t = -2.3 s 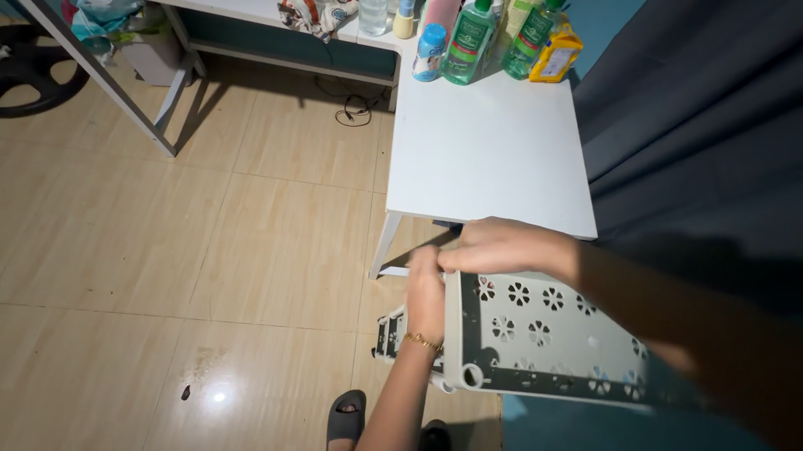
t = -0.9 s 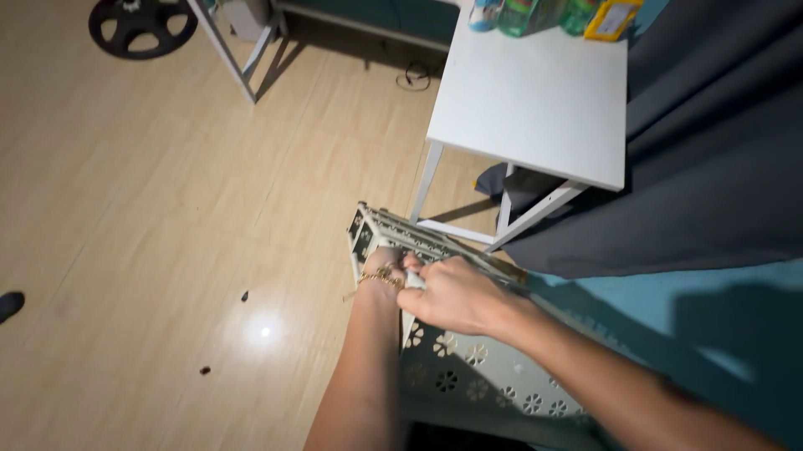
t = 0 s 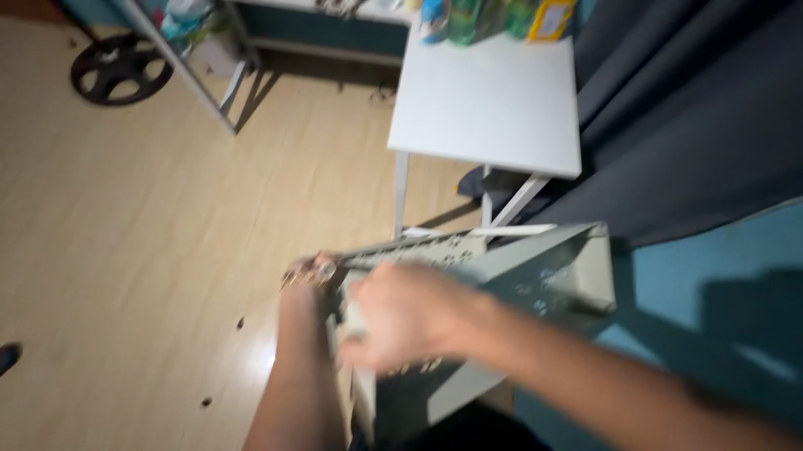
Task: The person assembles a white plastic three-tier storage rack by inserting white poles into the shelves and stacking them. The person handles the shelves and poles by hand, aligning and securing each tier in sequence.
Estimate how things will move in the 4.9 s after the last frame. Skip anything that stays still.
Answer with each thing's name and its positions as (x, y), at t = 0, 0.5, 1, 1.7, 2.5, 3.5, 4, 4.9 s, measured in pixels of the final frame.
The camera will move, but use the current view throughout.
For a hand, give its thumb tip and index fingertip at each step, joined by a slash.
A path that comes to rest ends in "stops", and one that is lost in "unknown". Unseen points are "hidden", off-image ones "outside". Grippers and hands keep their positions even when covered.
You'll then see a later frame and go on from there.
white plastic tiered rack: (401, 254) (353, 275) (388, 277) (427, 280) hidden (444, 278) (388, 264) (387, 278)
white perforated plastic tray: (477, 319) (485, 291) (452, 224) (422, 213) (395, 207) (369, 217) (385, 199) (375, 223)
left hand: (351, 232)/(365, 236) (356, 182)/(370, 209) (334, 199)/(326, 158) (298, 172)/(314, 162) (571, 220)/(539, 215) (565, 187)/(558, 164) (528, 248)/(531, 232) (526, 239)/(522, 225)
right hand: (352, 347)/(381, 319) (372, 211)/(414, 222) (515, 170)/(527, 183) (566, 175)/(544, 189) (521, 226)/(502, 224) (499, 246)/(501, 234) (485, 240)/(473, 237) (471, 235)/(478, 232)

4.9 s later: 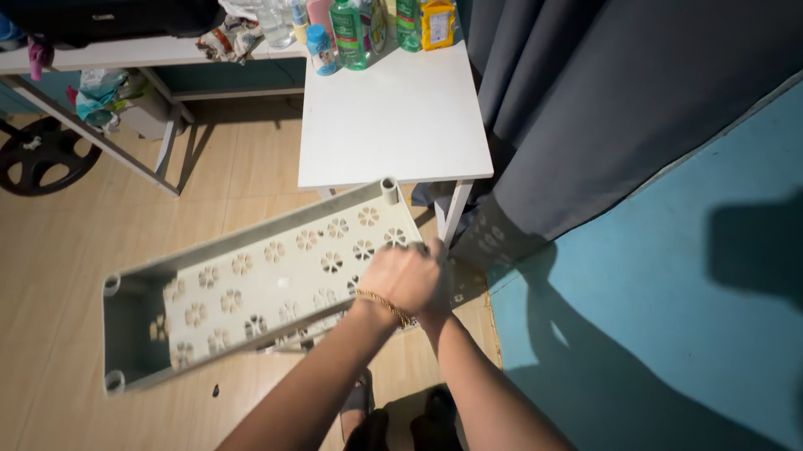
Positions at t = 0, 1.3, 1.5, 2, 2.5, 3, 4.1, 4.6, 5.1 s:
white plastic tiered rack: (307, 336) (297, 355) (255, 381) (142, 423) outside (78, 363) (196, 341) (245, 337) (261, 310)
white perforated plastic tray: (270, 286) (200, 194) (134, 196) (187, 263) (253, 402) outside (295, 419) (335, 377) (352, 405)
white plastic pole: hidden (271, 338) (218, 356) outside outside outside outside (212, 424) (226, 406)
white plastic pole: hidden (192, 341) (108, 375) outside (92, 333) (131, 333) (214, 314) (275, 295) (301, 292)
left hand: (424, 267)/(419, 252) (209, 308)/(209, 308) (133, 326)/(137, 333) (76, 327)/(66, 330) (191, 324)/(183, 308) (221, 372)/(223, 329) (261, 314)/(261, 299) (257, 284)/(271, 283) (271, 276)/(290, 274)
right hand: (391, 268)/(398, 263) (266, 338)/(262, 321) (253, 327)/(251, 317) (240, 176)/(248, 191) (191, 309)/(185, 271) (292, 368)/(280, 325) (203, 355)/(202, 345) (246, 316)/(261, 298) (287, 333)/(310, 345)

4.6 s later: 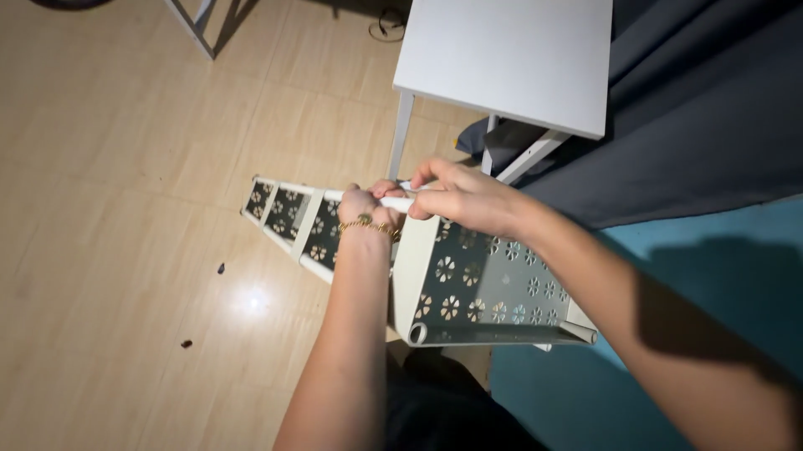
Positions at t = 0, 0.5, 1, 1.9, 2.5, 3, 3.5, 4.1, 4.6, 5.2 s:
white plastic tiered rack: (314, 232) (329, 211) (238, 234) (407, 225) (415, 215) stops
white perforated plastic tray: (489, 282) (489, 308) (501, 282) (687, 115) (596, 65) (539, 10) (513, 24) (516, 45) (517, 31) outside
white plastic pole: (331, 296) (319, 286) (311, 279) (329, 233) (319, 129) stops
white plastic pole: (374, 199) (394, 203) (268, 208) (328, 153) (326, 105) stops
left hand: (352, 185)/(372, 187) (363, 181)/(386, 184) (256, 202)/(256, 199) (331, 145)/(335, 137) (330, 58)/(345, 98) outside/(389, 11) (412, 6)/(405, 7) (433, 32)/(418, 23) (436, 36)/(412, 12) outside
right hand: (418, 208)/(416, 197) (439, 234)/(444, 250) (500, 233)/(476, 230) outside outside (726, 22)/(656, 29) (632, 53)/(608, 69) (591, 84)/(592, 89) (594, 70)/(607, 72) outside

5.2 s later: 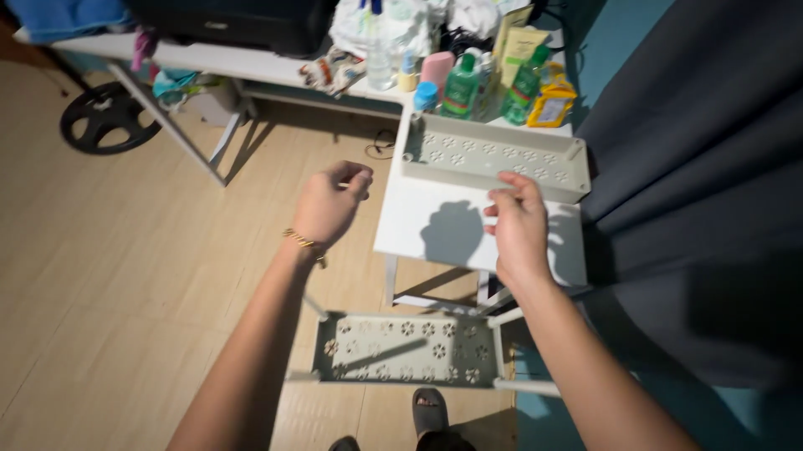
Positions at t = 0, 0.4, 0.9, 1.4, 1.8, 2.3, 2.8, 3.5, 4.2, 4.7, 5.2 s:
white plastic tiered rack: (404, 353) (404, 353) (410, 367) (435, 349) (438, 354) (344, 343) (269, 372) (245, 355) (254, 342) (275, 353) (270, 355)
white plastic pole: (301, 377) (301, 377) (285, 364) (323, 348) (361, 378) (384, 370) (410, 340) (449, 351) (516, 370) (558, 370) (636, 320)
white plastic pole: (314, 306) (314, 306) (314, 306) (321, 279) (359, 291) (386, 276) (416, 271) (473, 264) (535, 267) (582, 271) (549, 238)
left hand: (365, 178)/(367, 179) (237, 334)/(244, 331) (306, 366)/(327, 367) (330, 348)/(346, 349) (345, 372)/(362, 367) (310, 355)/(317, 352) (260, 327)/(277, 311) (222, 314)/(249, 315) (245, 315)/(270, 317) (280, 320)/(305, 325) (277, 325)/(303, 327)
right hand: (495, 196)/(498, 178) (361, 313)/(352, 317) (268, 370)/(272, 357) (316, 394)/(311, 367) (337, 402)/(344, 390) (369, 385)/(365, 368) (379, 380)/(397, 354) (356, 401)/(394, 371) (422, 417)/(448, 375) (463, 430)/(492, 390) (596, 345)/(619, 339)

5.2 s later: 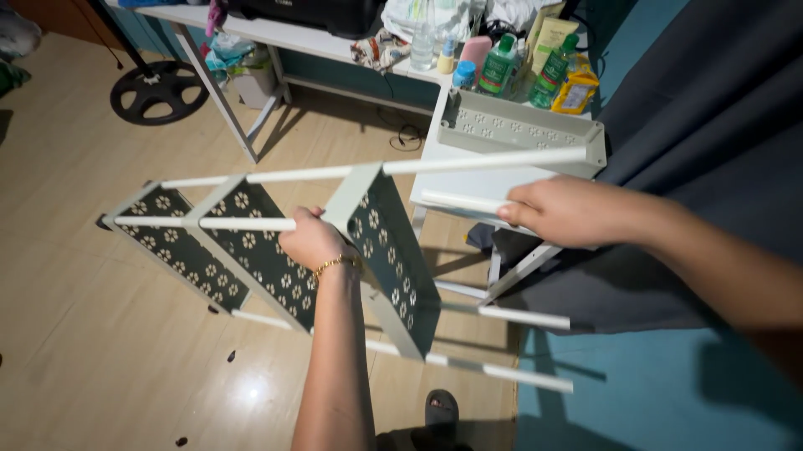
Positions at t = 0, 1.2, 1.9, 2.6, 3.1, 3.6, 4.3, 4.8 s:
white plastic tiered rack: (286, 261) (321, 220) (319, 220) (317, 240) (335, 255) (337, 266) (324, 262) (313, 242)
white plastic pole: (533, 214) (517, 161) hidden hidden hidden hidden hidden hidden
white plastic pole: (486, 162) (479, 144) (473, 150) (472, 150) (480, 140) (477, 154) (479, 191) (474, 157)
left hand: (301, 209)/(318, 214) (313, 199)/(329, 205) (312, 202)/(327, 209) (315, 220)/(330, 225) (278, 243)/(296, 257) (366, 199)/(396, 212) (367, 206)/(379, 222) (358, 188)/(371, 202)
right hand: (497, 212)/(519, 223) (508, 156)/(501, 150) (510, 161)/(507, 153) (407, 185)/(420, 179) (411, 192)/(424, 191) (413, 205)/(427, 200) (405, 216)/(434, 221) (434, 199)/(439, 183)

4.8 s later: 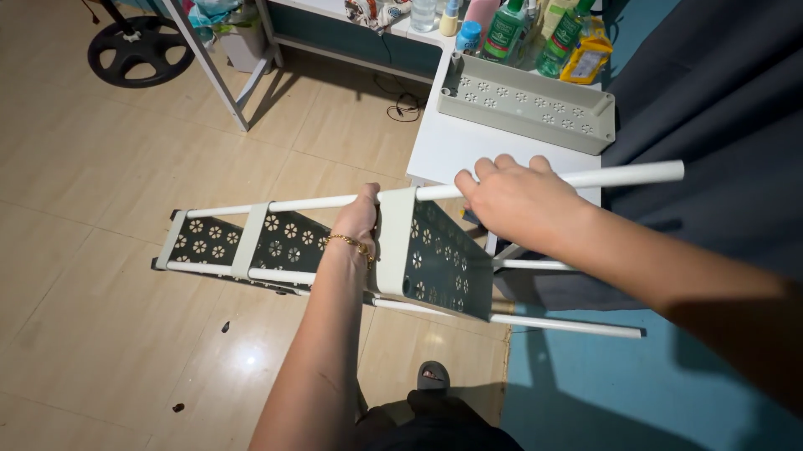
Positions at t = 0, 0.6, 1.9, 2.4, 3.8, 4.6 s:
white plastic tiered rack: (333, 251) (325, 254) (341, 247) (357, 245) (362, 292) (383, 289)
white plastic pole: (550, 182) (557, 195) (581, 122) (562, 125) (556, 128) hidden
left hand: (377, 184)/(390, 200) (380, 185)/(389, 202) (368, 184)/(386, 199) (368, 189)/(385, 207) (248, 237)/(285, 239) (309, 258)/(312, 281)
right hand: (476, 210)/(481, 191) (462, 206)/(484, 218) (559, 131)/(552, 124) (546, 135)/(535, 115) (490, 231)/(505, 228) (456, 188)/(452, 191)

